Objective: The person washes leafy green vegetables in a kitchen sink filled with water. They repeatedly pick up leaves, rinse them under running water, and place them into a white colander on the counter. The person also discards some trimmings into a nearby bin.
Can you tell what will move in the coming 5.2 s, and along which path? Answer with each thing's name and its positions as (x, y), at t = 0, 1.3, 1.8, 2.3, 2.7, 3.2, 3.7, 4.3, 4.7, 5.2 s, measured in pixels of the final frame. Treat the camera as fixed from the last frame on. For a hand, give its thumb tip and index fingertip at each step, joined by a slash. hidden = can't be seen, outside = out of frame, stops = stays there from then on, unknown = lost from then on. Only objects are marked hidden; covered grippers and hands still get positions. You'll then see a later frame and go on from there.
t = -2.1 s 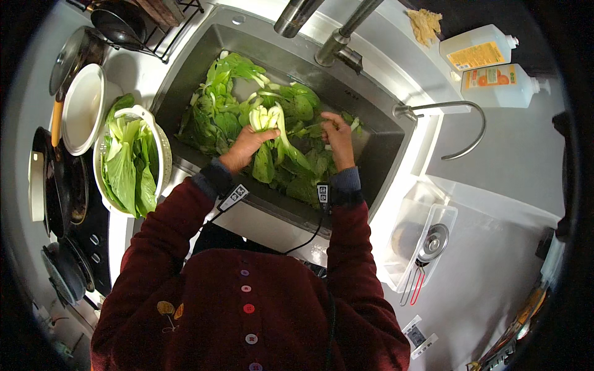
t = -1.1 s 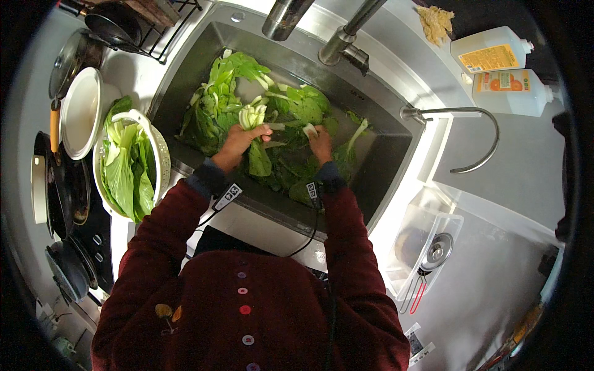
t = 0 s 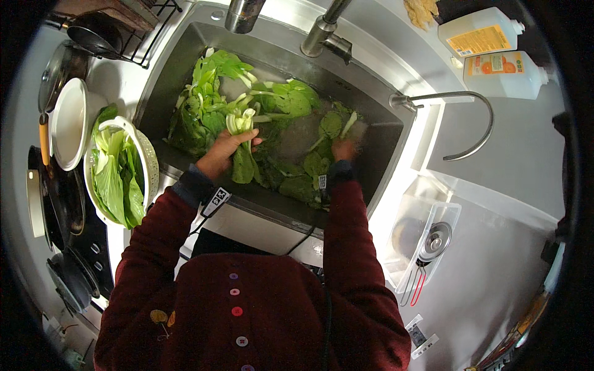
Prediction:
large bunch of bok choy leaves: (242, 142) (244, 131) (124, 150) (124, 162) (122, 166) (118, 163) (120, 163) (114, 165) stops
small bunch of bok choy leaves: hidden hidden hidden hidden hidden hidden hidden hidden (262, 120) (246, 138)
left hand: (255, 130)/(253, 130) (252, 115)/(251, 107) (122, 126)/(132, 114) (125, 150)/(105, 135) (120, 172)/(105, 151) (131, 174)/(124, 151) (129, 178)/(114, 147) (191, 220)/(189, 202) (235, 148)/(235, 136) (230, 114)/(234, 117)
right hand: (332, 136)/(342, 135) (286, 157)/(286, 150) (291, 147)/(294, 138) (293, 141)/(294, 135) (323, 140)/(326, 137) (300, 133)/(304, 121) (291, 124)/(292, 113) (255, 124)/(263, 109) (272, 130)/(269, 132) (279, 132)/(272, 134)

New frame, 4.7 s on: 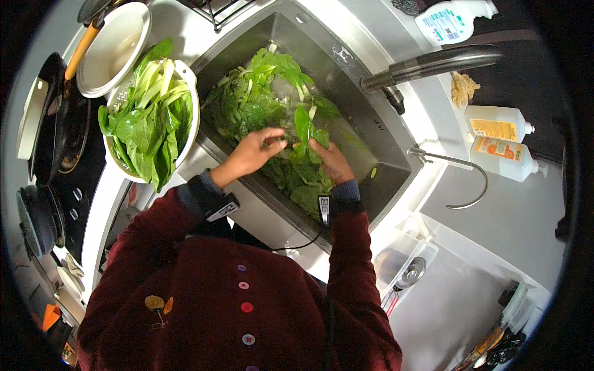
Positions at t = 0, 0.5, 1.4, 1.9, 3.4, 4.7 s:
small bunch of bok choy leaves: (304, 128) (287, 139) (293, 153) (253, 124) (260, 144) (141, 105)
left hand: (284, 145)/(282, 134) (282, 112)/(283, 116) (296, 133)/(303, 139) (263, 108)/(268, 114) (264, 123)/(267, 133) (141, 101)/(141, 78)
right hand: (312, 140)/(305, 141) (319, 145)/(309, 143) (304, 135)/(298, 134) (308, 105)/(313, 92) (281, 114)/(285, 114) (334, 160)/(335, 157)

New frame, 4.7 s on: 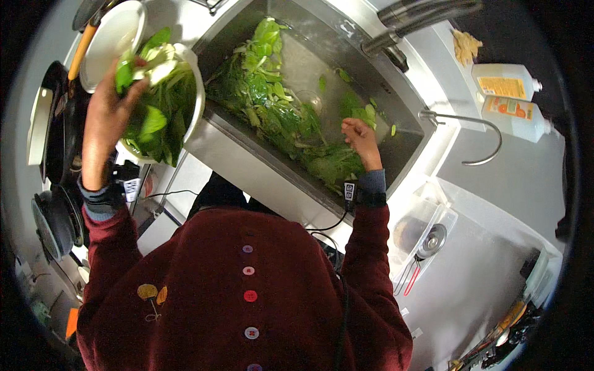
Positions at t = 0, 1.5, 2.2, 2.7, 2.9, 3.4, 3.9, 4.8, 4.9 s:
bok choy leaf with long pale stalk: hidden (315, 136) (302, 114) (310, 110) (308, 111) (300, 115) (302, 111) (306, 111) (307, 111)
left hand: (143, 82)/(141, 62) (304, 118)/(296, 118) (293, 100)/(291, 104) (299, 116)/(299, 125) (307, 115)/(303, 113) (301, 120)/(298, 127) (301, 115)/(299, 122) (309, 113)/(308, 119) (310, 114)/(308, 119)
right hand: (344, 125)/(344, 123) (325, 136)/(319, 130) (330, 126)/(331, 124) (323, 106)/(320, 104) (321, 105)/(318, 106) (307, 111)/(305, 113) (308, 102)/(312, 98) (313, 101)/(315, 102) (316, 100)/(312, 105)

